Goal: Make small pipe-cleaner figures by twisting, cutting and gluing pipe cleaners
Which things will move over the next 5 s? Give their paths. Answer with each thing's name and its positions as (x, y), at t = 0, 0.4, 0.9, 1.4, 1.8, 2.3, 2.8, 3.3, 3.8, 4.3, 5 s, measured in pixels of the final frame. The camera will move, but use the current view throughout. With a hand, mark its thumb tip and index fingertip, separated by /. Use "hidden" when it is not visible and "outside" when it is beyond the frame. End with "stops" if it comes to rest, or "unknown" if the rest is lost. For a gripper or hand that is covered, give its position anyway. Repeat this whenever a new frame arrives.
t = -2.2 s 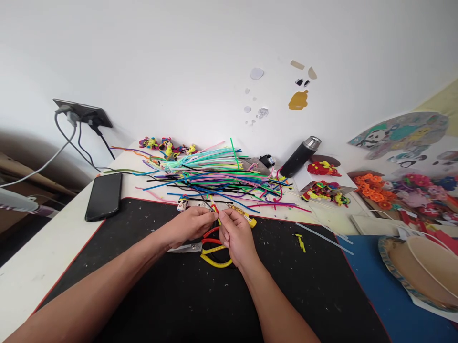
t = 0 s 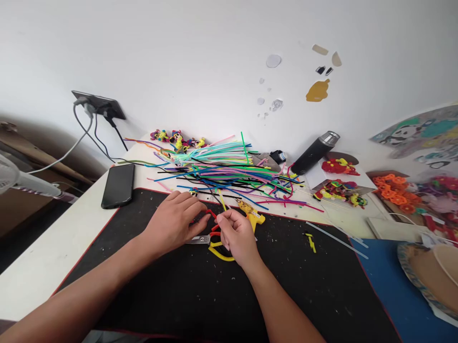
short red pipe cleaner piece: (212, 213) (212, 215) (214, 213) (213, 211) (214, 214) (214, 216) (214, 212) (214, 214) (213, 218) (205, 227) (211, 219)
left hand: (208, 215)/(204, 215) (208, 212)/(202, 218) (206, 217)/(212, 207) (207, 209)/(206, 210) (208, 212)/(207, 214) (214, 216)/(211, 218) (212, 211)/(207, 216) (213, 213)/(208, 218) (215, 217)/(208, 220) (205, 222)/(204, 229) (210, 218)/(205, 221)
right hand: (216, 213)/(220, 225) (215, 214)/(220, 226) (219, 213)/(218, 224) (220, 212)/(217, 222) (219, 213)/(218, 217) (217, 213)/(219, 220) (219, 212)/(220, 219) (217, 214)/(220, 220) (216, 219)/(218, 225) (210, 236)/(211, 240) (216, 217)/(215, 223)

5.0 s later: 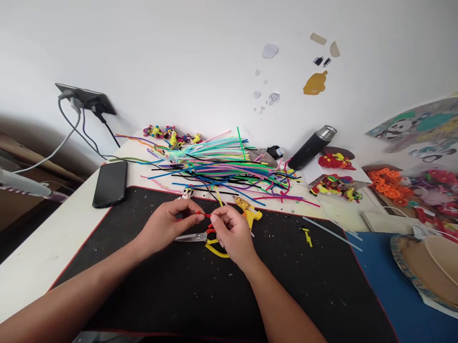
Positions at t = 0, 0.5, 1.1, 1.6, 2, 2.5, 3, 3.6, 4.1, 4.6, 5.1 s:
left hand: (206, 216)/(200, 218) (207, 215)/(201, 219) (201, 220)/(201, 225) (202, 214)/(198, 218) (205, 217)/(199, 219) (206, 217)/(199, 223) (207, 217)/(199, 223) (206, 219)/(200, 225) (207, 213)/(198, 218) (208, 218)/(200, 224) (200, 222)/(201, 227)
right hand: (211, 215)/(211, 220) (211, 215)/(212, 219) (206, 230)/(207, 234) (208, 219)/(209, 222) (208, 219)/(209, 222) (209, 217)/(210, 221) (209, 219)/(210, 223) (207, 228)/(208, 230) (208, 219)/(209, 223) (208, 221)/(210, 225) (208, 230)/(208, 233)

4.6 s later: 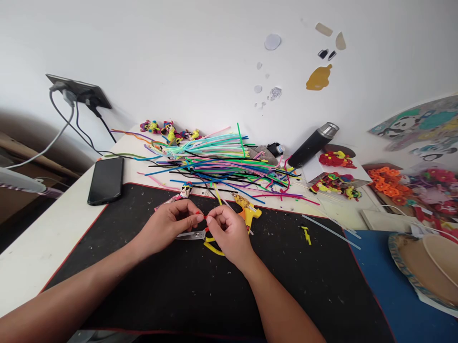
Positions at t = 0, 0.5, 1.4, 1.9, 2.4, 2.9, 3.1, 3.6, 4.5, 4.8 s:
right hand: (207, 219)/(209, 223) (207, 229)/(206, 232) (208, 217)/(210, 221) (206, 226)/(207, 227) (209, 216)/(210, 220) (208, 216)/(210, 219) (209, 215)/(211, 219) (207, 218)/(210, 221) stops

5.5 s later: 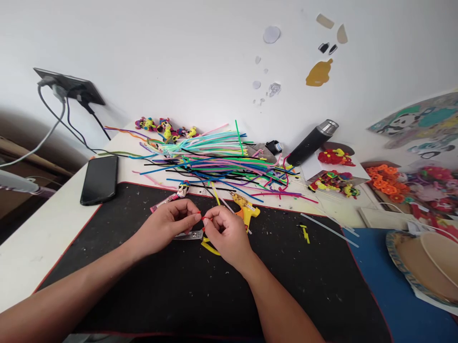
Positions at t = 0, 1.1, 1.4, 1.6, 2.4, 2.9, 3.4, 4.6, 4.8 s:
short red pipe cleaner piece: (203, 218) (203, 214) (204, 215) (203, 218) (203, 215) (200, 217) (177, 205) hidden hidden
left hand: (204, 215)/(197, 223) (206, 212)/(197, 219) (206, 214)/(198, 221) (203, 217)/(198, 224) (205, 216)/(197, 221) (201, 216)/(196, 222) (177, 207)/(171, 213) (175, 217)/(173, 217) (177, 219)/(174, 219)

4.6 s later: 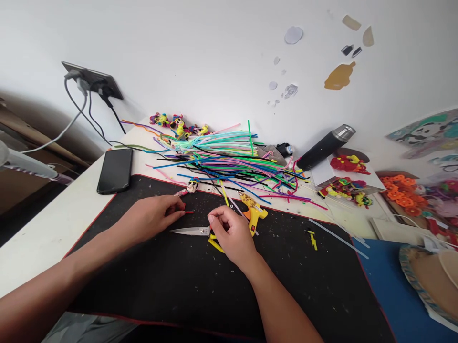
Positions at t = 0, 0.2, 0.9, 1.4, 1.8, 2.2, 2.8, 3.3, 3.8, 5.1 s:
short red pipe cleaner piece: (188, 212) (188, 212) (199, 219) (200, 223) (204, 218) (208, 217) (208, 213) (208, 213) (210, 217) (213, 210)
left hand: (185, 212)/(182, 212) (186, 214)/(183, 214) (199, 219)/(191, 225) (203, 224)/(195, 227) (202, 222)/(201, 216) (205, 216)/(201, 220) (200, 212)/(200, 215) (202, 213)/(204, 214) (203, 219)/(206, 220) (214, 207)/(203, 217)
right hand: (211, 217)/(209, 222) (210, 217)/(209, 222) (206, 221)/(205, 221) (206, 224)/(203, 225) (213, 218)/(212, 224) (213, 218)/(214, 224) (214, 213)/(214, 218) (213, 214)/(212, 219) (212, 221)/(216, 225) (217, 211)/(218, 214)

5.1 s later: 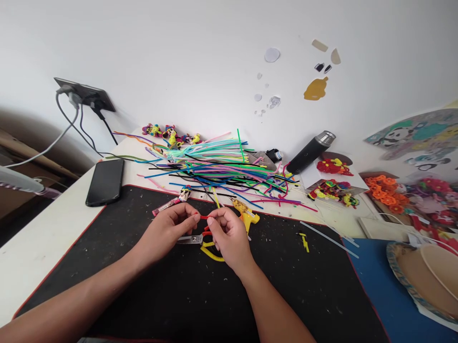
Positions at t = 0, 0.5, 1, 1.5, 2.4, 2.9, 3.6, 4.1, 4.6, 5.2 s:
short red pipe cleaner piece: (204, 217) (204, 220) (201, 221) (201, 218) (202, 224) (200, 222) (202, 222) (199, 229) (200, 221) (199, 228)
left hand: (204, 214)/(194, 224) (202, 215)/(198, 221) (201, 218)/(197, 223) (199, 215)/(195, 220) (198, 224)/(198, 227) stops
right hand: (208, 218)/(209, 221) (207, 223)/(209, 227) (203, 225)/(204, 228) (206, 220)/(205, 223) (205, 224)/(206, 229) (205, 224)/(205, 228) (206, 223)/(206, 226) (202, 235)/(202, 237) (204, 223)/(203, 225) (204, 230)/(203, 234)

